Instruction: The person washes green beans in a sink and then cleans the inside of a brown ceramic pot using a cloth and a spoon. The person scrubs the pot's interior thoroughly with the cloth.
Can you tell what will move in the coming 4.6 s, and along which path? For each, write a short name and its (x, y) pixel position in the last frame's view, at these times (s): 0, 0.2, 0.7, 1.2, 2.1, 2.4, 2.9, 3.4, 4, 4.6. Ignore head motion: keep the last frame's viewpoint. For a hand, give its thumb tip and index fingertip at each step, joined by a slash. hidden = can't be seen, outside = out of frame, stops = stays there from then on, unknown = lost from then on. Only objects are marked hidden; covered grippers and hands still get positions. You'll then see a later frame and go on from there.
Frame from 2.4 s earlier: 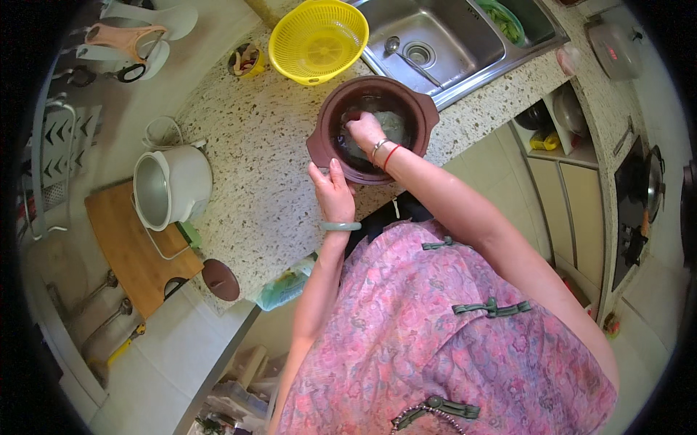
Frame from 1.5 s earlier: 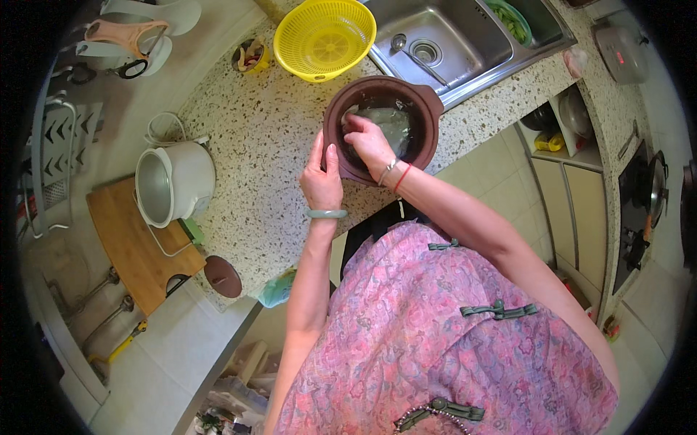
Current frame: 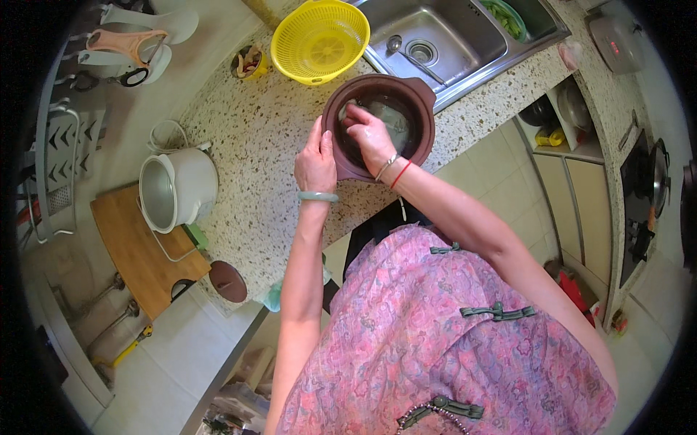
left hand: (328, 132)/(321, 116) (326, 133)/(319, 117) (327, 134)/(319, 119) (338, 152)/(328, 145) (331, 134)/(324, 121) (333, 136)/(324, 121) (332, 140)/(323, 127) (329, 129)/(324, 120) stops
right hand: (347, 130)/(347, 107) (340, 135)/(339, 111) (340, 132)/(341, 108) (359, 121)/(356, 113) (343, 144)/(342, 119) (351, 130)/(346, 112) (351, 123)/(347, 113) (361, 118)/(359, 102) (351, 135)/(345, 118) (358, 148)/(343, 137)

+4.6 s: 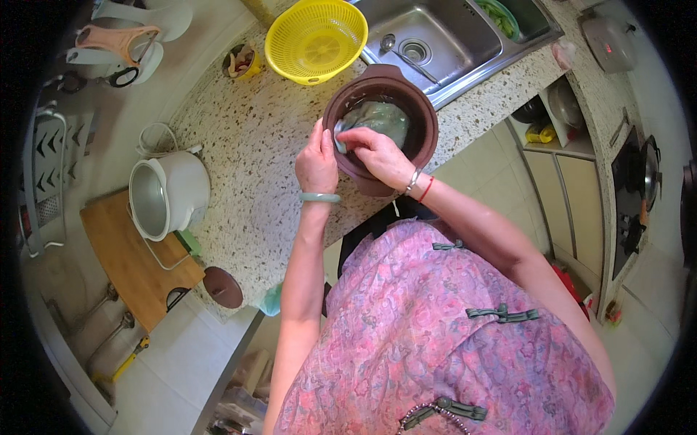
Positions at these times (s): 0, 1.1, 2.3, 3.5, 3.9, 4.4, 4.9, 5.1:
grey-green dishcloth: (377, 121) (382, 108) (371, 106) (356, 135) (355, 154) (378, 160) (359, 139) (364, 118)
left hand: (327, 131)/(323, 118) (338, 136)/(325, 120) (337, 135)/(323, 121) (337, 133)/(323, 120) (336, 133)/(322, 121) (334, 133)/(315, 124) (358, 160)/(343, 156) (354, 160)/(340, 155)
right hand: (357, 149)/(341, 138) (381, 133)/(370, 129) (362, 128)/(361, 129) (347, 127)/(350, 120) (358, 152)/(354, 147) (391, 159)/(380, 162) (369, 144)/(363, 144) (374, 127)/(371, 128)

